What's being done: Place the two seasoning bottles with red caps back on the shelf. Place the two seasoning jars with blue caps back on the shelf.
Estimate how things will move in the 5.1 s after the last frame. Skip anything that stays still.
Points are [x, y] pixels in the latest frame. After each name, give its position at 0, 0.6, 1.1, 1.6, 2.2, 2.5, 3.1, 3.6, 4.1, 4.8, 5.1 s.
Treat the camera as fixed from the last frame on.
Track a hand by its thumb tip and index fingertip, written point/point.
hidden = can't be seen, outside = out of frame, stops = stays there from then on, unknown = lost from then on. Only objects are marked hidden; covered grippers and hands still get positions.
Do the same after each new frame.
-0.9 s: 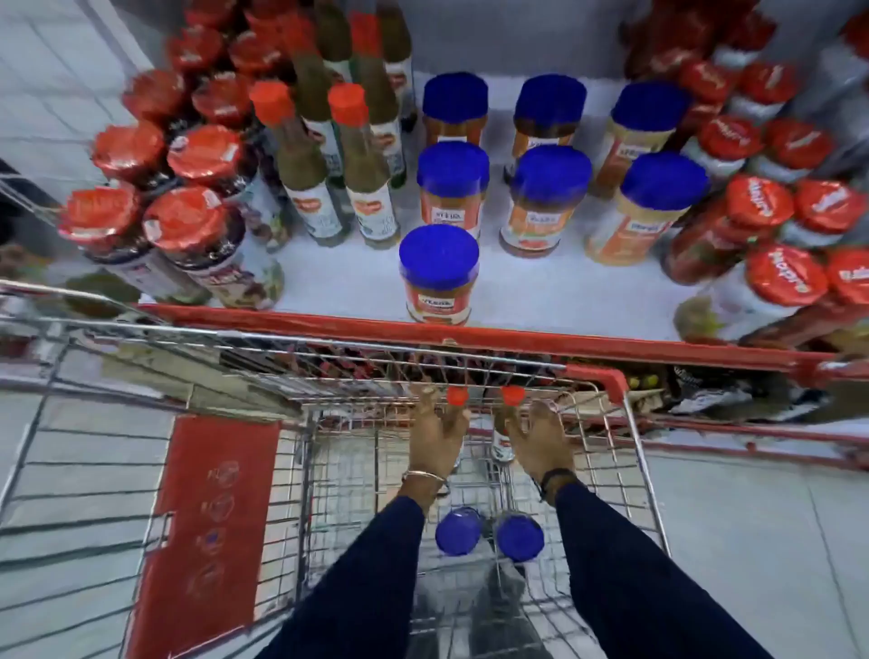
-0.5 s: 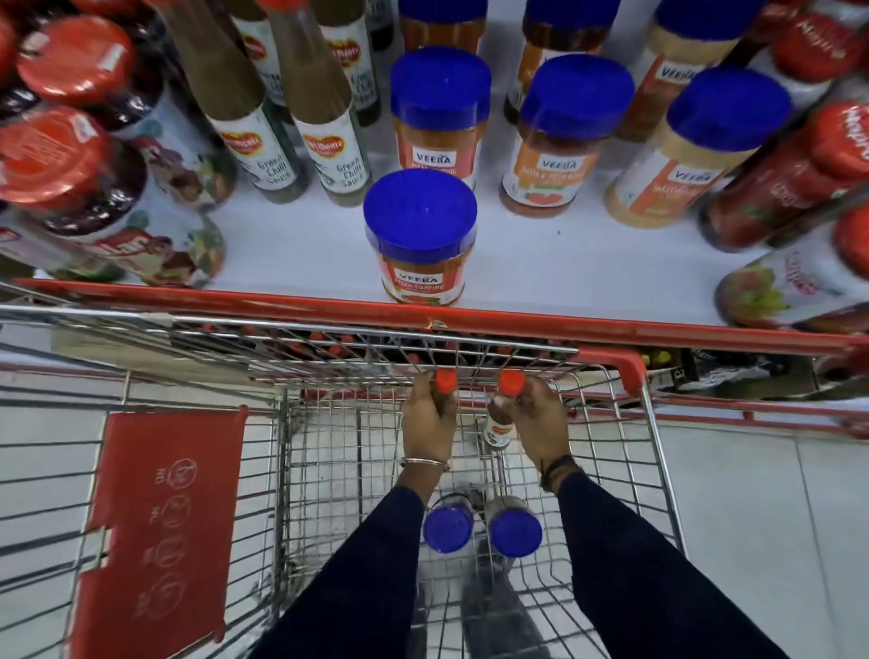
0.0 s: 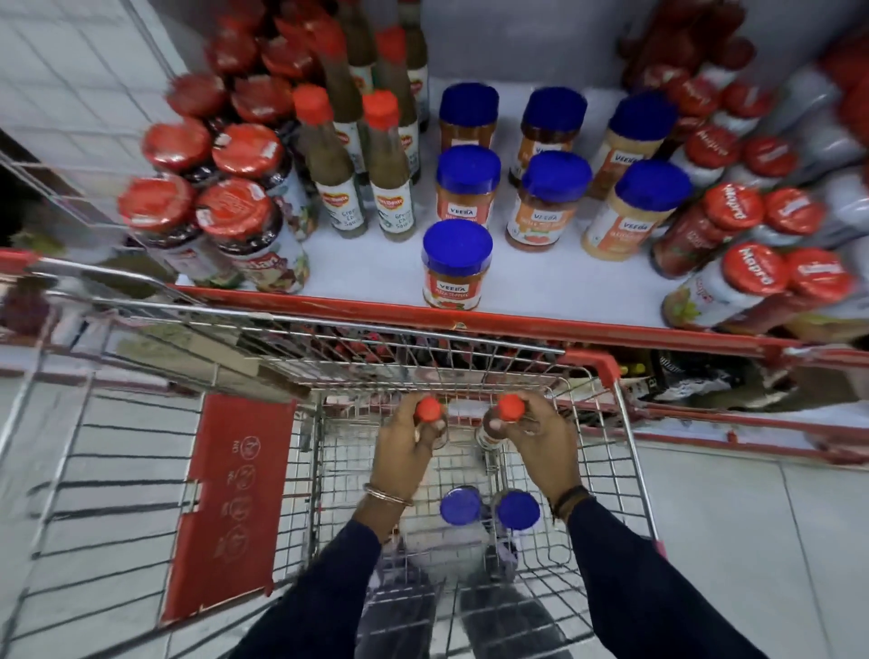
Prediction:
green sauce bottle with red cap: [433, 424] [324, 296] [313, 246] [305, 239] [315, 238] stops
green sauce bottle with red cap: [500, 421] [428, 314] [383, 246] stops
blue-capped jar with green label: [462, 505] [462, 505] [462, 505] [462, 505] [462, 505] [475, 506] [475, 486] [550, 354] [573, 271] [553, 267] [553, 267]
blue-capped jar with orange label: [516, 510] [516, 510] [516, 510] [516, 510] [516, 510] [506, 512] [536, 490] [651, 339] [625, 282] [644, 279] [644, 279]
left hand: [437, 422]/[428, 396] [315, 286]/[276, 235] [307, 223]/[278, 174] [295, 228]/[260, 167] [478, 494]/[465, 449] [482, 541]/[465, 480] [461, 508]/[474, 466] [545, 381]/[559, 306] [563, 285]/[584, 229] [536, 271]/[546, 214] [299, 199]/[272, 130]
right hand: [492, 425]/[501, 396] [415, 307]/[437, 249] [354, 225]/[374, 182] [365, 244]/[386, 183] [514, 499]/[525, 453] [513, 540]/[501, 474] [555, 518]/[540, 470] [651, 368]/[678, 299] [640, 298]/[645, 245] [589, 275]/[604, 197] [413, 233]/[424, 174]

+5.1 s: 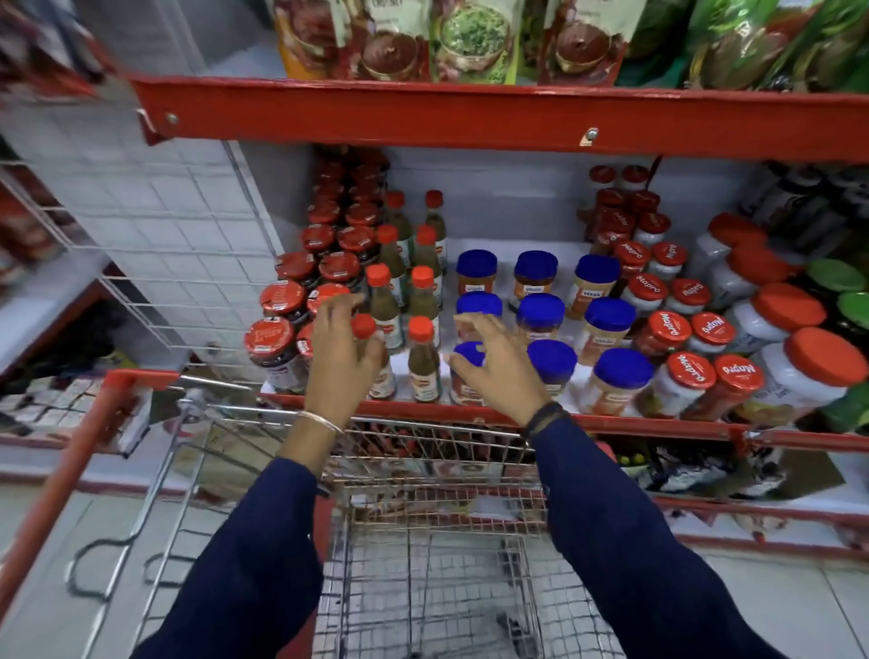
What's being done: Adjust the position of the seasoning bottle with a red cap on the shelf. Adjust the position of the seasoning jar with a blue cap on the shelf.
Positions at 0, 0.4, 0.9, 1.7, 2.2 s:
left hand: [376, 336]/[362, 297] [374, 347]/[365, 314] [375, 346]/[370, 321] [474, 405]/[473, 378] [526, 362]/[529, 357]
right hand: [448, 355]/[453, 317] [405, 351]/[420, 330] [408, 352]/[416, 332] [554, 403]/[554, 392] [592, 371]/[566, 358]

